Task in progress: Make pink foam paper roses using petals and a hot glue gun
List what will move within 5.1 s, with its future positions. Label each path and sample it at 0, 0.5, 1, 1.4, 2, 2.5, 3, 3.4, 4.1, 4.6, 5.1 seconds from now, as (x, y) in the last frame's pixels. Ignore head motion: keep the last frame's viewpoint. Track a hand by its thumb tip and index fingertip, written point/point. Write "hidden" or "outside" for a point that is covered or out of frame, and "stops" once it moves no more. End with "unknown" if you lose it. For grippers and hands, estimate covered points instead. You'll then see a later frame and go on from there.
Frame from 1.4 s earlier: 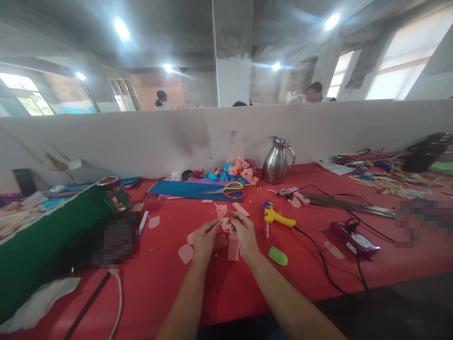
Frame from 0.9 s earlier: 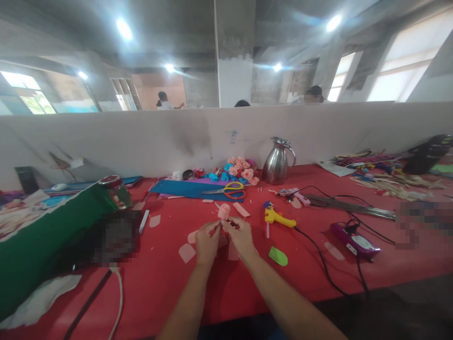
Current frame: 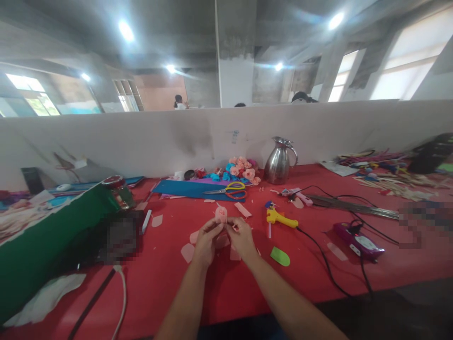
right hand: (226, 225)/(222, 221) (227, 224)/(222, 220) (228, 224)/(223, 221) (228, 226)/(224, 225) (235, 214)/(231, 215) (241, 212)/(235, 213) (226, 224)/(225, 223) stops

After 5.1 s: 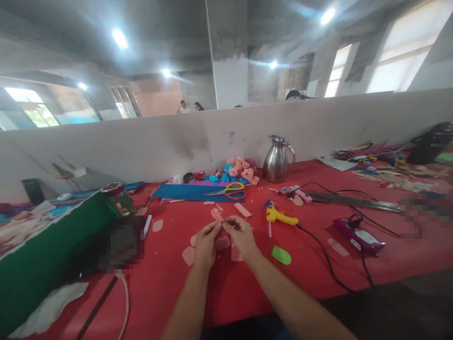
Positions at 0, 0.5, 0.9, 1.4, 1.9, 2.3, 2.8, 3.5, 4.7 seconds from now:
pink foam rose bud: (217, 216) (217, 218) (217, 217) (221, 215) (217, 213) (221, 215) (224, 220) (221, 237) (222, 240)
yellow hot glue gun: (277, 216) (277, 216) (277, 216) (277, 216) (277, 216) (273, 213) (252, 220) (238, 217) (229, 222)
left hand: (223, 225)/(222, 223) (222, 226)/(222, 226) (222, 226)/(223, 226) (225, 227)/(224, 223) (219, 223)/(218, 222) (219, 225)/(219, 223) (222, 228)/(224, 228) (210, 234)/(215, 237) (210, 234)/(215, 237)
right hand: (224, 224)/(225, 223) (224, 226)/(223, 223) (224, 225)/(224, 223) (226, 223)/(228, 222) (261, 214)/(257, 206) (286, 221)/(279, 209) (250, 228)/(251, 233) (241, 220)/(247, 231) (230, 228)/(240, 235)

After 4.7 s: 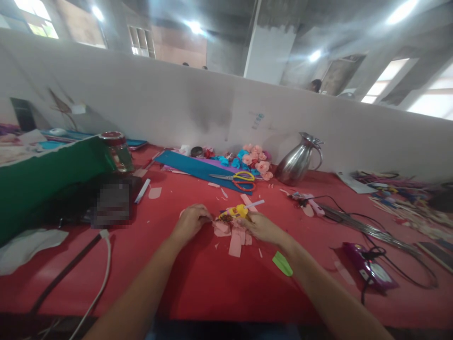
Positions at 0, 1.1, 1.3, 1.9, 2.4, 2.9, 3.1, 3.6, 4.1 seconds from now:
pink foam rose bud: (221, 228) (221, 227) (221, 228) (220, 223) (220, 185) (240, 194) (248, 196) (232, 200) (231, 200)
yellow hot glue gun: (237, 212) (237, 212) (238, 211) (251, 204) (275, 213) (282, 218) stops
left hand: (210, 218)/(214, 222) (210, 218)/(214, 222) (210, 218)/(214, 222) (208, 216)/(212, 220) (214, 199)/(213, 197) (231, 212)/(230, 207) (225, 208)/(225, 203) (227, 207)/(224, 203) (233, 210)/(228, 211)
right hand: (237, 219)/(244, 229) (235, 220)/(235, 223) (235, 219)/(237, 223) (249, 211)/(242, 206) (271, 214)/(265, 205) (235, 206)/(230, 205) (240, 209)/(233, 210) (233, 214)/(228, 220) (231, 215)/(229, 223)

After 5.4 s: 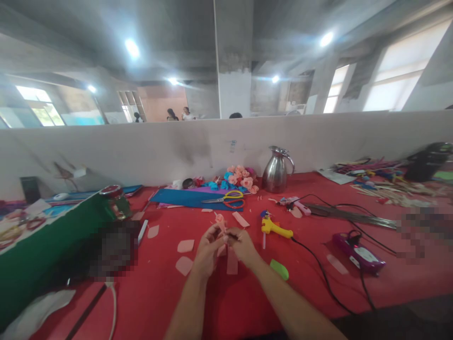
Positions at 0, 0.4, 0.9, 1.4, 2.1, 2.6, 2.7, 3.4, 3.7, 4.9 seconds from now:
yellow hot glue gun: (273, 228) (273, 228) (273, 228) (273, 228) (269, 225) (252, 224) (249, 231) stops
right hand: (223, 237)/(219, 240) (222, 235)/(220, 241) (223, 234)/(221, 241) (225, 234)/(225, 228) (278, 233)/(274, 220) (250, 230)/(248, 227) (244, 235)/(243, 231) (243, 240)/(244, 234) stops

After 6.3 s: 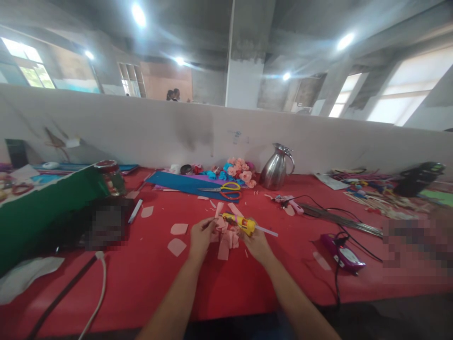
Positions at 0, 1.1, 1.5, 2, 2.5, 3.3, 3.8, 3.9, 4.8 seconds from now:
pink foam rose bud: (219, 210) (210, 208) (211, 209) (214, 207) (219, 208) stops
right hand: (237, 230)/(240, 226) (244, 225)/(244, 228) (245, 224)/(245, 228) (240, 232)/(242, 232) stops

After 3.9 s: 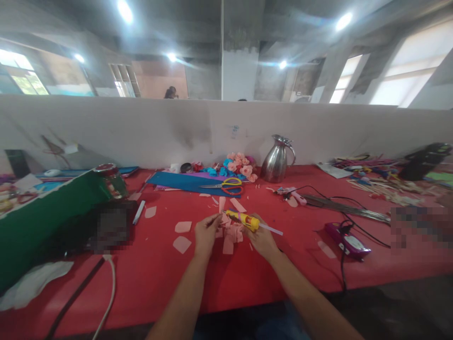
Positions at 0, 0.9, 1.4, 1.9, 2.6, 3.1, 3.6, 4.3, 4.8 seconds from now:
pink foam rose bud: (222, 205) (223, 205) (220, 205) (214, 203) (188, 201) (196, 204) (206, 206) (209, 209) (188, 205)
yellow hot glue gun: (247, 221) (247, 221) (247, 221) (254, 215) (273, 219) stops
pink foam petal: hidden hidden hidden hidden (227, 229) (210, 225) (214, 221) (222, 218) (198, 230)
left hand: (222, 216)/(221, 213) (222, 217)/(222, 213) (222, 216)/(221, 212) (217, 214)/(216, 211) (191, 213)/(189, 209) (199, 216)/(198, 216) (207, 219)/(206, 219) (208, 221)/(206, 220) (194, 216)/(192, 217)
right hand: (241, 226)/(244, 226) (241, 226)/(245, 226) (240, 226)/(244, 225) (251, 217)/(253, 217) (230, 232)/(226, 234) (214, 224)/(215, 229) (220, 223)/(219, 225) (220, 220)/(219, 224) (204, 232)/(205, 231)

